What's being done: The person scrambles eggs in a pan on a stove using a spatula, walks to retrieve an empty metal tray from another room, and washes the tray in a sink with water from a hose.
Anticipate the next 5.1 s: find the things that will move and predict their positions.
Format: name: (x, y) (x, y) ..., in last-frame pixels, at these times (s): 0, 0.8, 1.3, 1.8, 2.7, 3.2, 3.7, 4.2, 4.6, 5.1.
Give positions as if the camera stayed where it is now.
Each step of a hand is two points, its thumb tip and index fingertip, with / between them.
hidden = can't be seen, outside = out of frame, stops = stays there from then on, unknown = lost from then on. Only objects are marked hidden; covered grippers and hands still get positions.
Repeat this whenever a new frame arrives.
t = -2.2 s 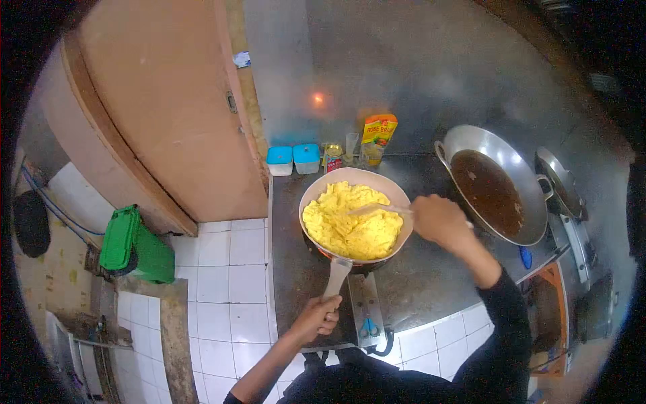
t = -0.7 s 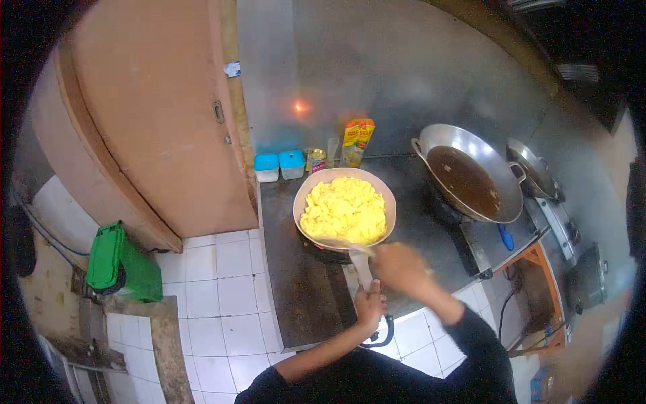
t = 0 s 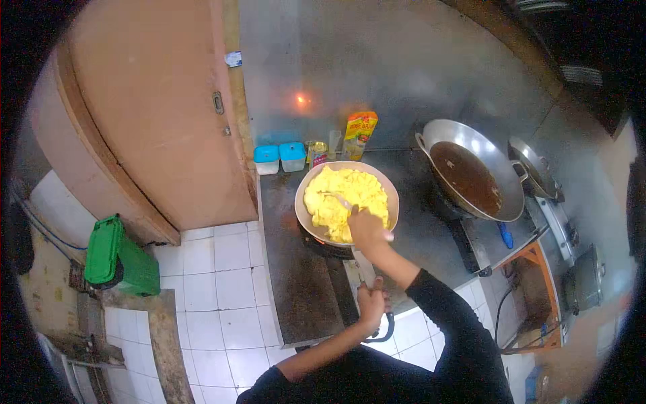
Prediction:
scrambled eggs: (345, 203) (346, 207) (347, 207) (356, 208) (364, 209) (357, 205) (343, 207) (352, 198) (349, 202) (349, 196)
pale pink spatula: (355, 211) (372, 198) (373, 203) (407, 177) (401, 226) (398, 201) (372, 186) (355, 179) (384, 197) (387, 225)
left hand: (382, 278)/(378, 282) (369, 323)/(376, 333) (380, 333)/(376, 342) (381, 341)/(375, 342) (382, 271)/(382, 282) (366, 271)/(367, 287) (368, 269)/(370, 286) (349, 269)/(346, 285) (350, 270)/(351, 284) (381, 269)/(382, 283)
right hand: (361, 220)/(361, 211) (381, 207)/(380, 202) (383, 208)/(383, 203) (418, 186)/(419, 184) (428, 245)/(417, 223) (417, 215)/(416, 214) (387, 200)/(387, 199) (375, 172)/(363, 169) (399, 204)/(389, 192) (409, 227)/(412, 225)

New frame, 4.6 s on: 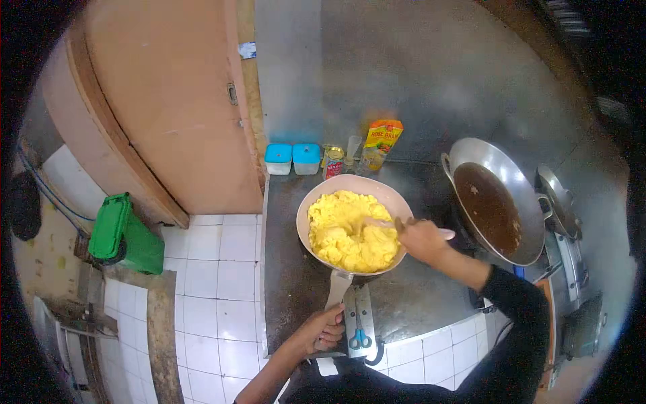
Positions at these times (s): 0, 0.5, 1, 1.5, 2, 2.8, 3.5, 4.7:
scrambled eggs: (352, 230) (346, 238) (344, 234) (335, 249) (344, 238) (345, 239) (345, 231) (345, 238)
pale pink spatula: (394, 226) (387, 270) (387, 232) (393, 255) (388, 270) (369, 256) (390, 221) (413, 215)
left hand: (340, 305)/(338, 321) (375, 308)/(374, 322) (383, 307)/(383, 320) (380, 306)/(380, 321) (376, 309)/(375, 322) (377, 309)/(375, 322) (376, 310)/(375, 324) (354, 307)/(356, 326)
right hand: (409, 237)/(400, 222) (412, 279)/(416, 275) (391, 247)/(394, 246) (417, 276)/(418, 273) (395, 286)/(395, 276) (379, 270)/(379, 266) (399, 229)/(402, 222) (427, 222)/(431, 221)

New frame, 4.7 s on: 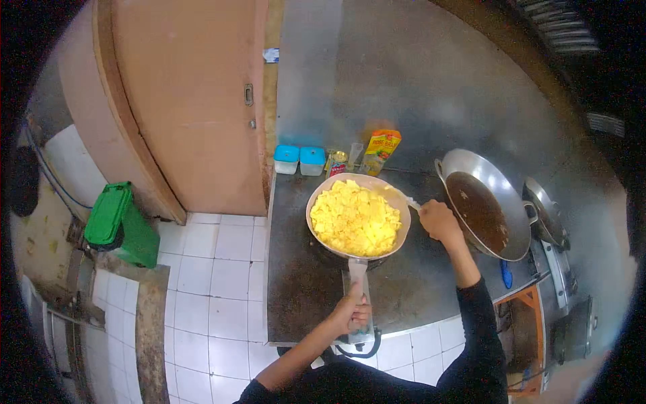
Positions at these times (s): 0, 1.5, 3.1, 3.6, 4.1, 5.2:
scrambled eggs: (355, 218) (366, 208) (352, 219) (351, 218) (349, 216) (346, 215)
pale pink spatula: (412, 203) (425, 211) (381, 228) hidden hidden (393, 213)
left hand: (360, 283)/(362, 302) (338, 272)/(334, 290) (365, 286)/(367, 296) unknown
right hand: (424, 209)/(427, 209) (447, 208)/(446, 208) (389, 236)/(389, 229) unknown

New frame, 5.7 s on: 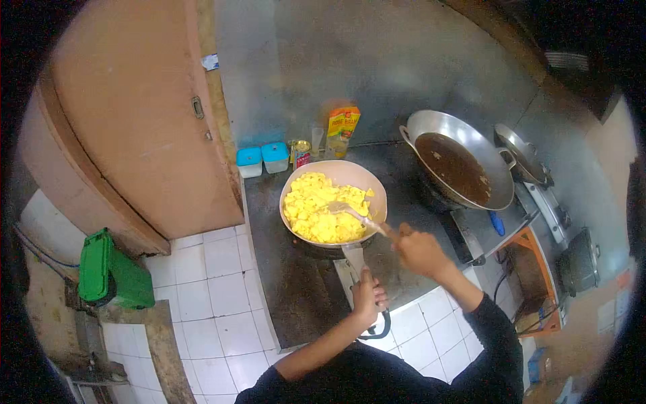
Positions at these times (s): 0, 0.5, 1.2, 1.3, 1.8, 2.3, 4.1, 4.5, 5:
pale pink spatula: (371, 224) (354, 237) (390, 185) (386, 189) (343, 170) (381, 219) hidden hidden hidden
left hand: (365, 267)/(374, 284) (366, 267)/(375, 283) (359, 267)/(368, 285) (353, 269)/(361, 287) (326, 269)/(330, 287) (337, 270)/(341, 287) unknown
right hand: (401, 246)/(389, 222) (367, 244)/(366, 235) (403, 200)/(405, 201) (394, 197)/(395, 200) (366, 169)/(353, 173) (406, 228)/(393, 216) unknown

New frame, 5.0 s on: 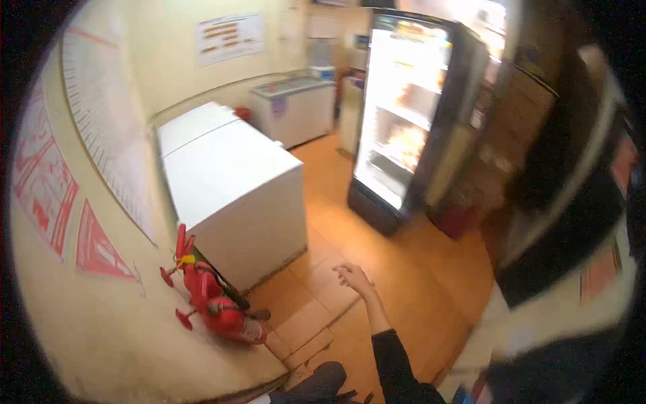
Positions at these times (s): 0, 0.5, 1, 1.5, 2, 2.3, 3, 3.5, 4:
left hand: (256, 363)/(260, 364) (304, 220)/(304, 228) (296, 123)/(296, 128) (307, 90)/(307, 93) (347, 76)/(347, 78) (371, 81)/(370, 83) (441, 102)/(443, 103) stops
right hand: (338, 267)/(335, 270) (418, 196)/(415, 199) (308, 112)/(309, 116) (355, 67)/(356, 68) (365, 80)/(365, 83) (390, 85)/(389, 88) (435, 110)/(436, 111) (433, 108)/(432, 109) (433, 105)/(431, 106)

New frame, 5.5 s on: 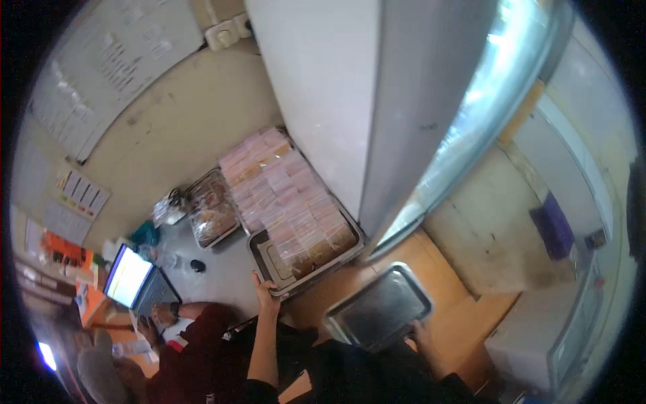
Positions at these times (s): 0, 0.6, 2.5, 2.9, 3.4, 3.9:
empty metal tray: (380, 307) (520, 353) hidden (476, 50) (472, 32) (463, 27)
metal tray of packaged food: (306, 245) (320, 230) hidden hidden hidden hidden
left hand: (272, 284)/(254, 270) (333, 274)/(317, 270) unknown
right hand: (412, 323)/(410, 322) (519, 379)/(517, 377) unknown

